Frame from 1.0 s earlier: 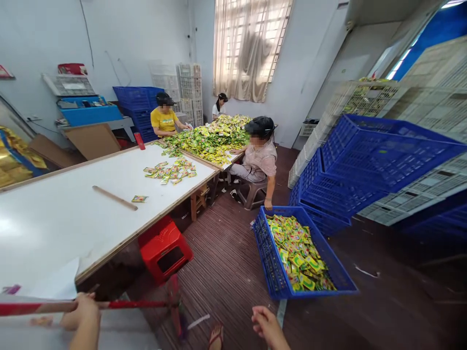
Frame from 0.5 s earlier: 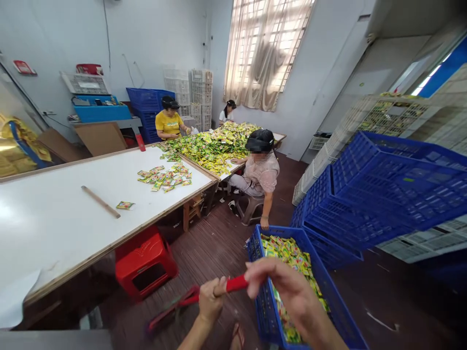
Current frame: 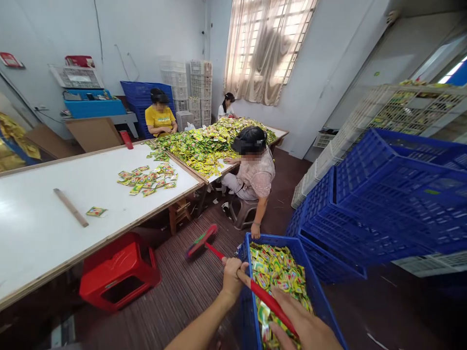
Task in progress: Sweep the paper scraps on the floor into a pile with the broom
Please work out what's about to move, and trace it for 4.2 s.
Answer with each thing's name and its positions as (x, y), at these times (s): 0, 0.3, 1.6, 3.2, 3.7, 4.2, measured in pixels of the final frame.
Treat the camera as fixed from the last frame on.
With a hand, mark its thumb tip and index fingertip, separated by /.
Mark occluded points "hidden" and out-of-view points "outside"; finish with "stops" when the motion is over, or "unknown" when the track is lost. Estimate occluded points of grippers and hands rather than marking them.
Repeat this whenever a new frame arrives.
red-handled broom: (241, 275) (238, 203) (219, 158) (217, 204) (208, 186) (206, 186)
left hand: (243, 261)/(240, 273) (241, 204)/(241, 211) (222, 163)/(223, 163) (220, 206)/(222, 212) (208, 185)/(210, 188) unknown

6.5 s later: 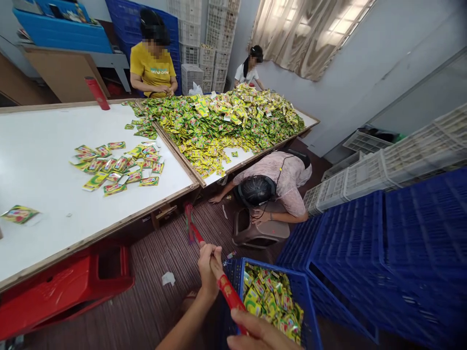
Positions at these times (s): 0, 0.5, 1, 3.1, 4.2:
red-handled broom: (212, 261) (202, 260) (228, 314) outside (132, 317)
left hand: (218, 247)/(219, 256) (205, 246)/(206, 252) (233, 288)/(232, 297) outside (137, 297)/(139, 311)

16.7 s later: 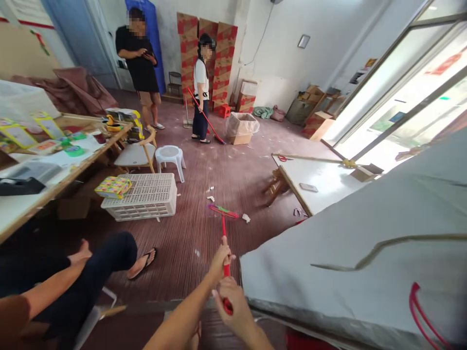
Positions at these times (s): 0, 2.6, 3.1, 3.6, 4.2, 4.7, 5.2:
red-handled broom: (225, 253) hidden hidden (275, 173) (259, 169) (274, 176) (277, 166)
crumpled white paper scrap: (246, 218) hidden hidden hidden (220, 173) stops
small white paper wad: hidden hidden hidden (280, 148) (280, 148) (280, 148) (282, 134)

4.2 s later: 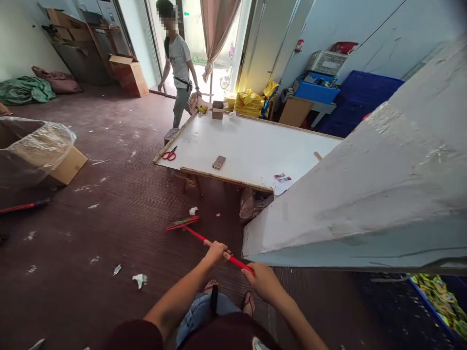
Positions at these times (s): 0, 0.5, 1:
red-handled broom: (215, 249) (241, 233) (211, 204)
small white paper wad: (193, 211) (193, 211) (173, 183)
left hand: (230, 254)/(228, 258) (253, 243)/(254, 243) (222, 205)/(222, 207)
right hand: (249, 268)/(249, 277) (271, 244)/(278, 261) (240, 200)/(238, 208)

